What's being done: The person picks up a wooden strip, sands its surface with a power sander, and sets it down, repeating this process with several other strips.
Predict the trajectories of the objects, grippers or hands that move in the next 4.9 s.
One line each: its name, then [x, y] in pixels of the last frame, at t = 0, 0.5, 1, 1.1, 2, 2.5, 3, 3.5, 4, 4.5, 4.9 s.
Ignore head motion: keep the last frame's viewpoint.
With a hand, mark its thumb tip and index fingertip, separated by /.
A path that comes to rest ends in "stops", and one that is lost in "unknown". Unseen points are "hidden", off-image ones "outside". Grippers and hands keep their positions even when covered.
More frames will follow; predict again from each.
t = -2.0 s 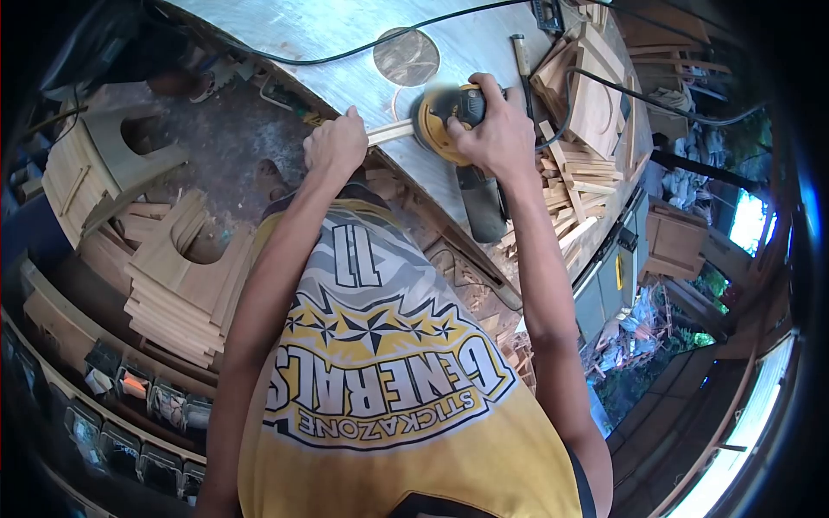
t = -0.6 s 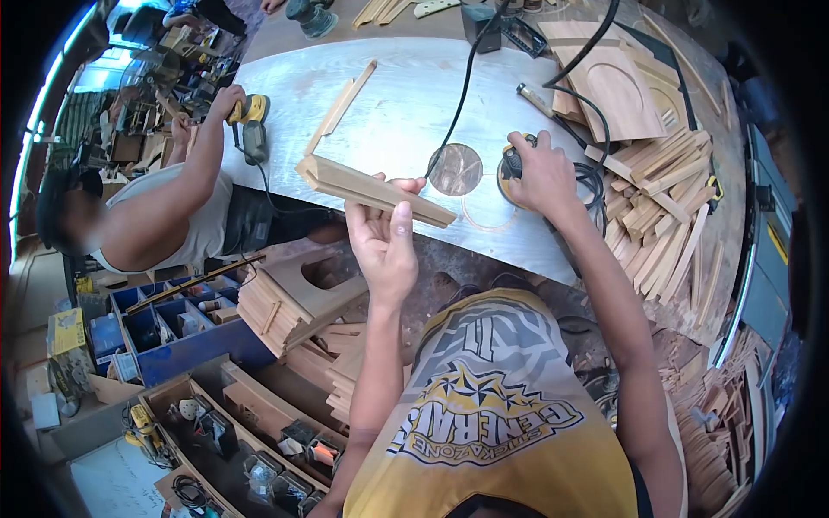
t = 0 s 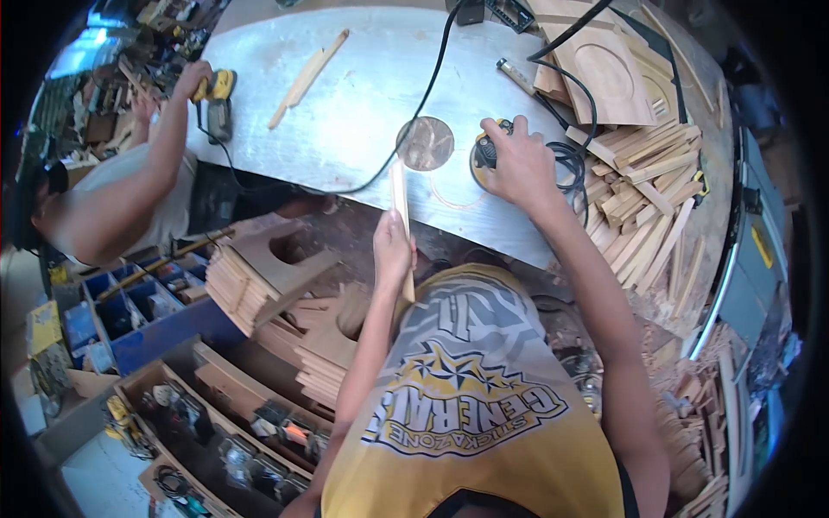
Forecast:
yellow and black power sander: [495, 158] [448, 184] [419, 206] [423, 203] [446, 206] [453, 204] [492, 156] [485, 152] [491, 152] [503, 145] [498, 148]
pale grooved wooden strip: [403, 227] [426, 220] [425, 220] [428, 220] [444, 225] [445, 221] [392, 230] [338, 219] [366, 167] [394, 171] [396, 244]
left hand: [396, 210]/[409, 212] [409, 224]/[417, 241] [408, 204]/[421, 228] [410, 202]/[423, 228] [420, 199]/[424, 225] [425, 200]/[426, 224] [369, 236]/[376, 249] [312, 278]/[323, 264] [360, 210]/[353, 192] [407, 169]/[392, 155] [381, 254]/[374, 247]
right hand: [493, 165]/[487, 124] [454, 183]/[438, 142] [419, 207]/[398, 173] [421, 203]/[402, 168] [446, 208]/[430, 172] [453, 207]/[442, 168] [488, 155]/[480, 116] [481, 146]/[475, 109] [487, 152]/[482, 110] stops

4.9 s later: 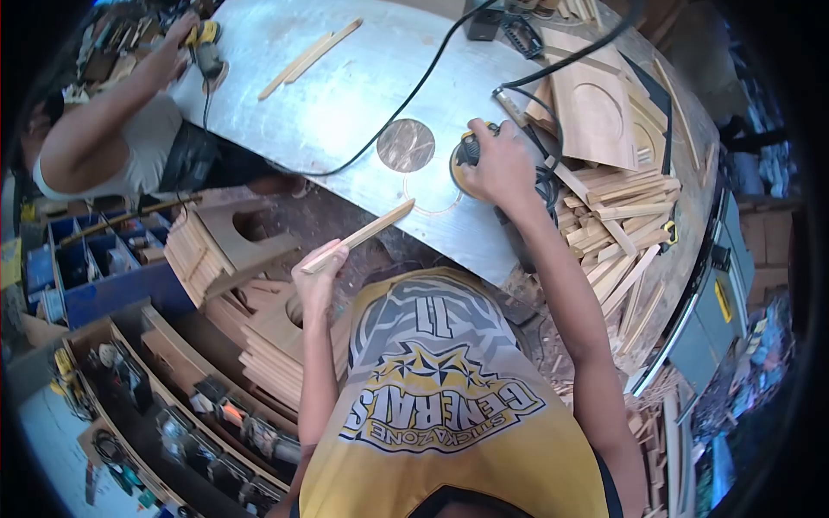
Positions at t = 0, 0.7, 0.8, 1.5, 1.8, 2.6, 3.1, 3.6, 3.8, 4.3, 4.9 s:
yellow and black power sander: [477, 163] [462, 168] [458, 173] [401, 199] [395, 199] [375, 197] [473, 177] [380, 195] [420, 179] [424, 180] [382, 194]
pale grooved wooden strip: [359, 237] [353, 228] [359, 230] [392, 215] [388, 210] [382, 214] [395, 205] [376, 212] [391, 202] [387, 204] [380, 215]
left hand: [342, 245]/[337, 237] [327, 251]/[329, 242] [333, 249]/[335, 240] [369, 219]/[369, 222] [363, 214]/[364, 217] [363, 216]/[364, 219] [358, 213]/[359, 216] [358, 212]/[358, 216] [356, 211]/[357, 215] [357, 215]/[355, 216] [362, 220]/[362, 222]
right hand: [471, 164]/[473, 128] [458, 161]/[470, 122] [455, 166]/[467, 127] [402, 199]/[403, 157] [399, 197]/[397, 158] [380, 195]/[374, 160] [467, 170]/[470, 132] [385, 201]/[379, 162] [421, 180]/[417, 143] [415, 192]/[405, 146] [385, 205]/[372, 163]

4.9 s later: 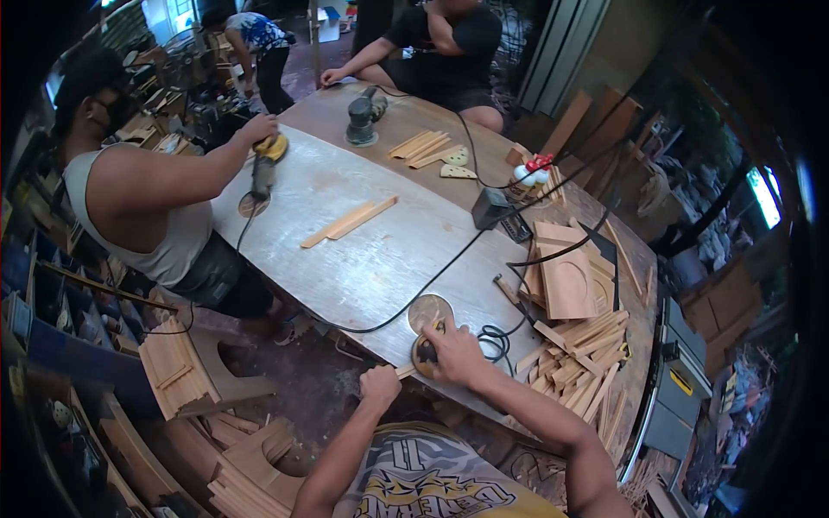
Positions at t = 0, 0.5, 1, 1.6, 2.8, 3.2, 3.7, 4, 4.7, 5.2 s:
yellow and black power sander: [431, 354] [472, 320] [469, 330] [481, 332] [487, 315] [478, 308] [485, 318] [492, 339] [442, 351] [431, 361]
pale grooved wooden strip: [404, 372] [348, 365] [416, 262] [475, 270] hidden hidden hidden hidden hidden hidden
reddish grooved wooden strip: [361, 218] [361, 218] [361, 218] hidden [371, 214] [370, 215] [406, 305] [423, 371] [418, 366] [420, 364]
left hand: [389, 375]/[387, 377] [340, 381]/[326, 381] [383, 318]/[379, 317] [444, 338]/[445, 323] [366, 231]/[359, 226] [361, 223]/[358, 215] [390, 319]/[387, 324] [403, 373]/[399, 389] [403, 358]/[399, 379] [408, 355]/[401, 378]
right hand: [432, 362]/[425, 329] [471, 325]/[474, 295] [468, 325]/[473, 298] [477, 326]/[484, 304] [482, 314]/[497, 293] [476, 307]/[494, 288] [484, 323]/[496, 296] [495, 344]/[497, 317] [447, 356]/[440, 329] [433, 365]/[426, 340]

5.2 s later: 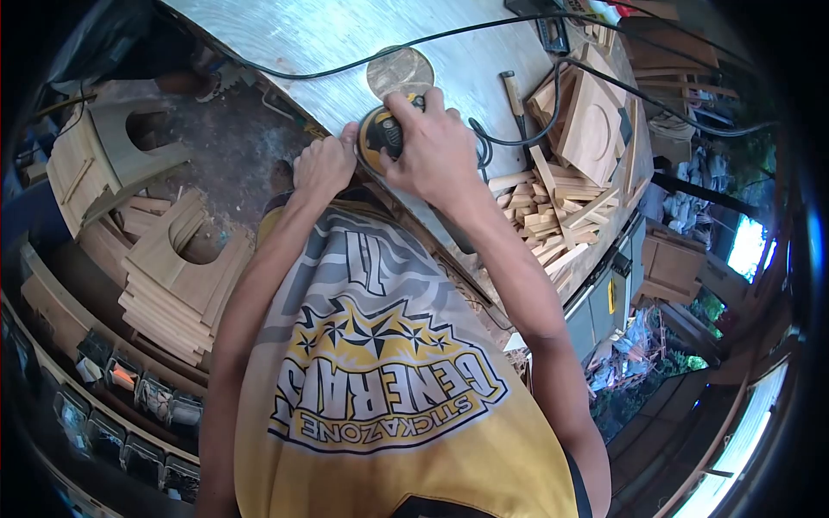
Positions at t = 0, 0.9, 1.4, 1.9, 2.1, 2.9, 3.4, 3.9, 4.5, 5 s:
yellow and black power sander: [390, 139] [438, 110] [428, 109] [447, 113] [397, 132] [451, 131] [470, 122] [471, 132] [475, 151] [397, 148]
reddish grooved wooden strip: [367, 138] [374, 133] [369, 150] [370, 141] [356, 149] [367, 152] [418, 66] [462, 66] [361, 158] [355, 159]
left hand: [353, 121]/[334, 151] [354, 123]/[333, 155] [347, 132]/[327, 161] [341, 129]/[320, 155] [352, 125]/[332, 154] [338, 140]/[315, 168] [397, 110]/[376, 84] [477, 128]/[476, 77] [349, 156]/[341, 177] [346, 143]/[332, 170]
right hand: [390, 146]/[392, 104] [441, 108]/[451, 69] [435, 110]/[444, 69] [451, 113]/[468, 75] [398, 137]/[410, 92] [456, 130]/[475, 94] [469, 122]/[489, 88] [467, 133]/[491, 100] [473, 158]/[489, 121] [401, 154]/[401, 110]

